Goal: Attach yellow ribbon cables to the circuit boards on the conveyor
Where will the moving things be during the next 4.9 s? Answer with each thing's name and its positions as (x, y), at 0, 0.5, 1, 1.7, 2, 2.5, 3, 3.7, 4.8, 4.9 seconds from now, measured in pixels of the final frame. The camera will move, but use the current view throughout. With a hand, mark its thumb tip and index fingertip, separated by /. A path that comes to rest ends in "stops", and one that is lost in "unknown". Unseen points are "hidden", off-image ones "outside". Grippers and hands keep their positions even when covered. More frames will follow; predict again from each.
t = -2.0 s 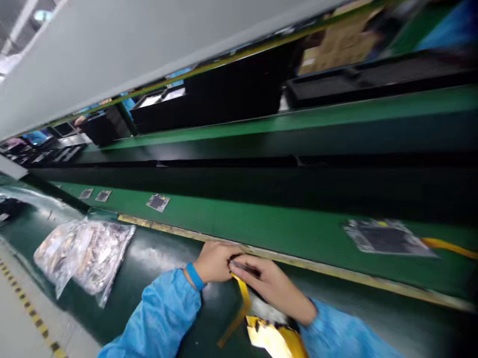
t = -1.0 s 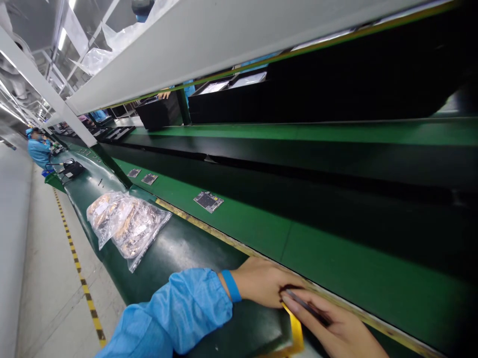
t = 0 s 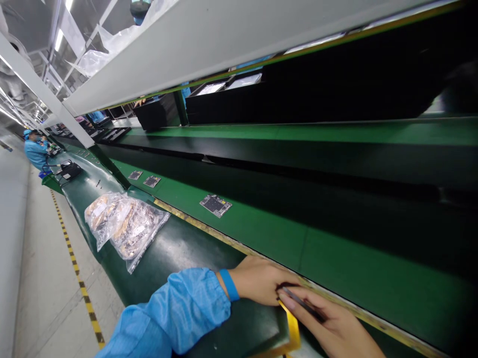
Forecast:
yellow ribbon cable: (289, 346) (289, 346) (290, 346) (285, 311) (283, 305) (291, 310) (297, 307) (302, 275) (307, 278) (311, 280)
dark metal tweezers: (304, 304) (304, 304) (304, 304) (321, 292) (328, 286) (327, 285) (325, 283) (316, 239) (320, 244) (321, 245)
left hand: (287, 296)/(301, 293) (287, 296)/(300, 294) (287, 296)/(299, 295) (292, 282)/(284, 284) (290, 279)/(283, 279) (288, 275)/(278, 276) (270, 247)/(268, 251) (270, 229)/(264, 227) (272, 242)/(278, 238) (275, 245)/(280, 240)

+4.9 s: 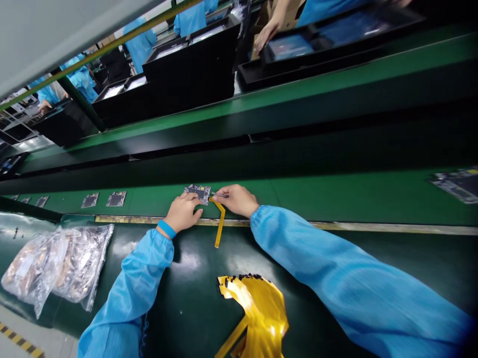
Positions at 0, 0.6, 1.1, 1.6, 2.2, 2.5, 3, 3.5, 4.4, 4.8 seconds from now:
yellow ribbon cable: (221, 222) (228, 221) (238, 221) (247, 221) (256, 222) (260, 225) (244, 229) stops
yellow ribbon cable: hidden hidden hidden hidden hidden hidden hidden hidden (236, 293) (222, 255)
dark metal tweezers: (220, 195) (226, 194) hidden hidden hidden (258, 195) (241, 278) (248, 279) (234, 253) (218, 224)
left hand: (199, 210)/(201, 204) (220, 217)/(216, 199) (229, 218)/(223, 200) (239, 218)/(230, 200) (248, 218)/(238, 199) (220, 213)/(218, 206) (205, 217)/(204, 215) (205, 218)/(207, 215) (200, 219)/(206, 218) (203, 233)/(205, 235)
right hand: (213, 198)/(214, 200) (219, 197)/(219, 199) (225, 192)/(223, 196) (232, 195)/(234, 198) (238, 193)/(242, 197) (241, 196)/(249, 202) (239, 290)/(239, 285) (234, 284)/(242, 290) (215, 259)/(232, 268) (200, 228)/(211, 231)

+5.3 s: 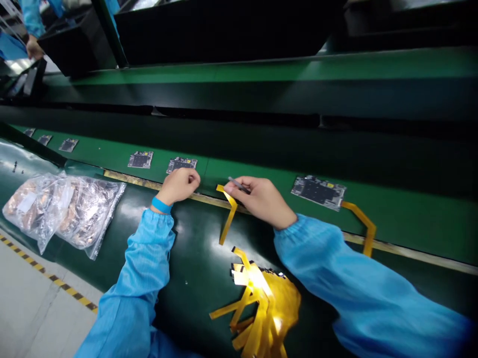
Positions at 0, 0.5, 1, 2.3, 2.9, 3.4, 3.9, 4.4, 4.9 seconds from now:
yellow ribbon cable: (231, 215) (225, 199) (223, 194) (246, 200) (260, 204) (268, 208) (306, 212) stops
yellow ribbon cable: (255, 277) (255, 277) (255, 277) (255, 277) (255, 277) (255, 277) (255, 277) (258, 265) (261, 251)
dark metal tweezers: (239, 185) (221, 171) (215, 168) (227, 169) (238, 170) (250, 189) (267, 216) (241, 252) (238, 249)
left hand: (195, 183)/(199, 188) (195, 172)/(195, 171) (191, 175)/(194, 179) (213, 191)/(215, 178) (230, 198)/(225, 179) (237, 200)/(233, 180) (233, 187)/(237, 178) stops
right hand: (220, 187)/(224, 192) (211, 174)/(212, 179) (209, 171)/(208, 174) (222, 174)/(221, 177) (229, 169)/(226, 173) (235, 176)/(234, 179) (249, 212)/(256, 217) (245, 252)/(248, 258) (251, 251)/(247, 251)

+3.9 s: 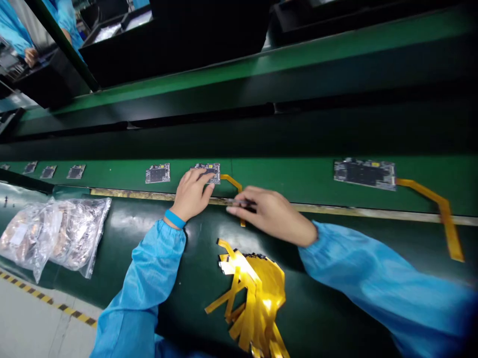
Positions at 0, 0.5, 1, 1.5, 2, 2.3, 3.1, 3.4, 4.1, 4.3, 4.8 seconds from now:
yellow ribbon cable: (245, 266) (243, 254) (240, 240) (236, 224) (232, 216) (230, 203) (236, 197) (232, 200) (227, 196) (230, 198) (238, 198)
dark metal tweezers: (243, 205) (230, 244) (228, 241) (252, 214) (248, 193) (250, 183) (234, 169) (224, 171) (221, 168) (223, 169) (227, 169)
left hand: (211, 184)/(214, 175) (210, 181)/(211, 176) (210, 181)/(212, 178) (225, 194)/(223, 200) (242, 209)/(234, 221) (241, 196)/(227, 203) (203, 174)/(200, 173) (194, 174)/(194, 174) (197, 186)/(202, 182) (201, 190)/(204, 182) (221, 197)/(217, 178)
right hand: (228, 204)/(235, 208) (234, 243)/(238, 249) (239, 241)/(237, 241) (233, 214)/(234, 219) (235, 196)/(243, 211) (229, 190)/(227, 191) (220, 174)/(221, 178) (215, 174)/(216, 180) (213, 173)/(215, 177) (215, 174)/(217, 179) (220, 173)/(221, 178)

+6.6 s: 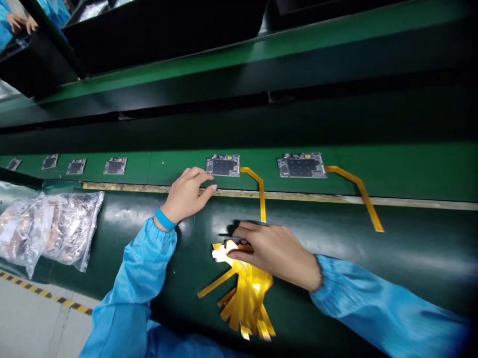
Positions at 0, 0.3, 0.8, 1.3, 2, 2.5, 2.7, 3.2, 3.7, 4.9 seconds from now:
yellow ribbon cable: hidden hidden (243, 256) (220, 217) (191, 201) (178, 194) (174, 193) (170, 189) (176, 188) (188, 188)
dark metal tweezers: (233, 237) (237, 239) (246, 223) (224, 189) (188, 173) (174, 168) (172, 167) (169, 164) (173, 164) (184, 163)
left hand: (212, 184)/(212, 181) (213, 185)/(213, 180) (215, 191)/(216, 193) (208, 195)/(209, 199) (143, 170)/(145, 172) (150, 171)/(150, 171) (151, 170)/(152, 171) (152, 179)/(156, 173) (158, 182)/(161, 174) (179, 186)/(177, 171)
right hand: (231, 248)/(236, 244) (232, 242)/(236, 247) (227, 224)/(237, 233) (205, 193)/(211, 196) (176, 180)/(182, 184) (168, 175)/(169, 178) (165, 172)/(166, 175) (163, 169)/(165, 171) (169, 169)/(171, 171) (180, 169)/(181, 171)

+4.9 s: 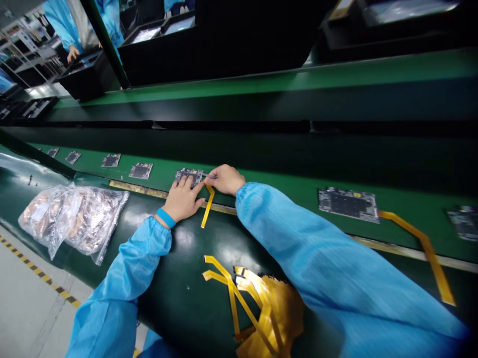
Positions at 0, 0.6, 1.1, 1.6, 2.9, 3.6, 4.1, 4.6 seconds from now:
yellow ribbon cable: (209, 202) (223, 205) (230, 208) (252, 195) stops
yellow ribbon cable: (232, 293) (232, 293) (232, 293) (232, 293) (217, 258) (203, 203) (200, 201) (206, 202)
dark metal tweezers: (209, 176) (218, 180) (227, 184) (251, 273) (221, 227) (206, 178) (203, 176) (208, 177)
left hand: (201, 199)/(201, 183) (212, 201)/(208, 184) (216, 203)/(215, 188) (224, 205)/(223, 190) (200, 226)/(200, 232) (183, 180)/(184, 181) (178, 182)/(181, 186) (183, 187)/(187, 186)
right hand: (205, 181)/(205, 183) (208, 180)/(208, 181) (221, 184)/(222, 186) (243, 272)/(241, 274) (205, 230)/(211, 237) (196, 184)/(197, 186) (197, 181)/(196, 183) (204, 183)/(202, 184)

